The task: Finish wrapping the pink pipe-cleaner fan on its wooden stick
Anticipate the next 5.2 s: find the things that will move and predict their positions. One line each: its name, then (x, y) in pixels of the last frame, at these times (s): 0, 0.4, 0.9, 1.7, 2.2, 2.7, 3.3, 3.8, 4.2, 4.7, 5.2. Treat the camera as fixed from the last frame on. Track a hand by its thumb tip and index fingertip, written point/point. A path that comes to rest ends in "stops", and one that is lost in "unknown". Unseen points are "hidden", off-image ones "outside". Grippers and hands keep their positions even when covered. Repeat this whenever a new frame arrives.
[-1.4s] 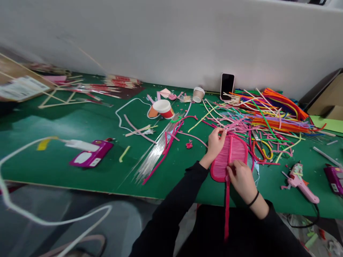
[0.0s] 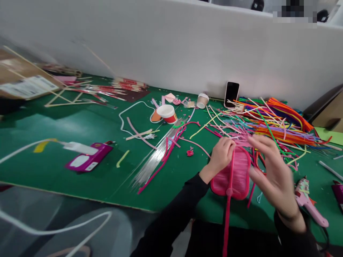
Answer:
short pink pipe-cleaner piece: (234, 144) (238, 144) (236, 143) (240, 148) (236, 155) (237, 150) (233, 156) (236, 148) (237, 152) (237, 149) (239, 149)
left hand: (233, 145)/(234, 148) (236, 146)/(236, 150) (234, 144)/(234, 147) (238, 149)/(236, 152) (236, 157)/(235, 159) (236, 151)/(235, 153) (236, 160)/(233, 160) (235, 148)/(234, 150) (237, 154)/(236, 153) (236, 148)/(234, 151) (238, 150)/(237, 151)
right hand: (243, 156)/(242, 137) (250, 144)/(246, 143) (241, 149)/(237, 144) (244, 148)/(240, 148) (241, 151)/(237, 153) (240, 150)/(237, 150) (237, 153)/(234, 155) (241, 148)/(238, 149) (241, 150)/(238, 152) (239, 149)/(236, 150) (244, 148)/(238, 149)

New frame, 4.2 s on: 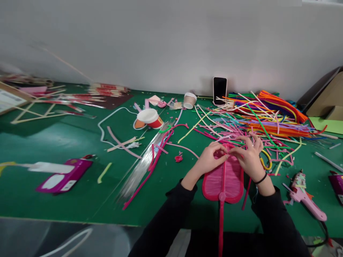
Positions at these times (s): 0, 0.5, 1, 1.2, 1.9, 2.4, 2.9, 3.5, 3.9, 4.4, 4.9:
short pink pipe-cleaner piece: (229, 153) (228, 150) (230, 150) (229, 153) (228, 148) (229, 155) (226, 144) (224, 143) (226, 147) stops
left hand: (229, 155)/(228, 155) (227, 149)/(226, 152) (229, 151)/(228, 152) (231, 155)/(228, 157) (227, 148)/(227, 152) (229, 157)/(226, 159) (219, 143)/(220, 145) (219, 144)/(220, 144) (226, 148)/(225, 149) (225, 148)/(223, 151) (226, 149)/(225, 152)
right hand: (233, 151)/(230, 153) (231, 150)/(228, 151) (236, 148)/(230, 150) (234, 151)/(228, 152) (236, 150)/(229, 151) (232, 153)/(229, 153) (234, 147)/(231, 147) (230, 144)/(230, 147) (231, 145)/(228, 147) (228, 146)/(226, 148) (231, 146)/(228, 148)

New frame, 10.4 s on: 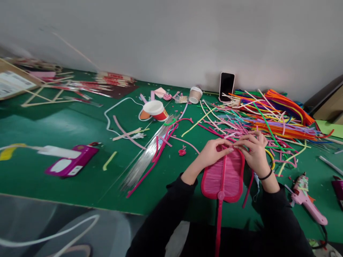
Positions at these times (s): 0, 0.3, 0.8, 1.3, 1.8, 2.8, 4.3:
short pink pipe-cleaner piece: (234, 146) (233, 145) (234, 143) (231, 143) (233, 142) (230, 142) (225, 142)
left hand: (234, 149)/(233, 148) (233, 144)/(231, 146) (232, 145)/(232, 141) (229, 140)/(227, 144) (233, 143)/(232, 143) (228, 138)/(227, 141) (223, 139)/(223, 143)
right hand: (236, 144)/(234, 145) (235, 144)/(234, 145) (239, 143)/(236, 144) (230, 144)/(230, 149) (234, 140)/(233, 140) (234, 143)/(232, 142) (227, 145)/(228, 143)

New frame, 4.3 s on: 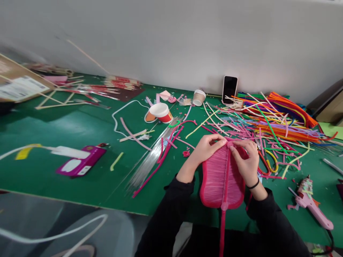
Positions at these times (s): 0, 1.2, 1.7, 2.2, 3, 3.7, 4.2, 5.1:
scissors with red and yellow handles: (269, 159) (269, 159) (265, 160) (273, 171) (249, 171) (251, 167) (257, 166) (271, 151)
short pink pipe-cleaner piece: (229, 143) (234, 145) (237, 148) (235, 145) (241, 153) (243, 153) (245, 154) (245, 155)
left hand: (227, 141)/(226, 145) (234, 145)/(233, 146) (240, 149)/(237, 151) (238, 145)/(233, 150) (243, 153)/(240, 156) (244, 151)/(241, 157) (244, 150)/(241, 155) (244, 156)/(245, 160)
right hand: (231, 146)/(232, 144) (255, 155)/(255, 151) (262, 161)/(265, 159) (271, 184)/(266, 159) (240, 169)/(244, 157) (243, 166)/(244, 165) (250, 159)/(252, 160) (246, 155)/(247, 159)

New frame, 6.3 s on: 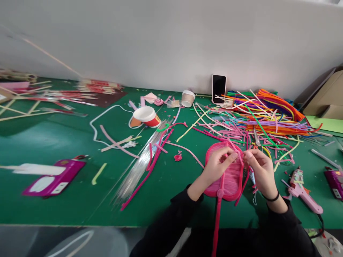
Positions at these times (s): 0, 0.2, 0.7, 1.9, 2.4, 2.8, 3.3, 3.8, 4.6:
short pink pipe-cleaner piece: (241, 155) (241, 156) (240, 159) (240, 160) (240, 158) (240, 159) (240, 159) (239, 156) (226, 147)
left hand: (240, 154)/(236, 161) (241, 156)/(239, 163) (241, 162)/(236, 166) (241, 160)/(237, 164) (241, 158)/(237, 160) (241, 160)/(237, 164) (241, 160)/(237, 164) (240, 154)/(235, 160) (226, 146)/(227, 149)
right hand: (245, 154)/(242, 155) (242, 156)/(242, 159) (241, 157)/(242, 163) (240, 162)/(239, 164) (241, 159)/(241, 162) (237, 162)/(240, 163) (240, 159)/(240, 162) (240, 156)/(240, 160) (257, 169)/(256, 168)

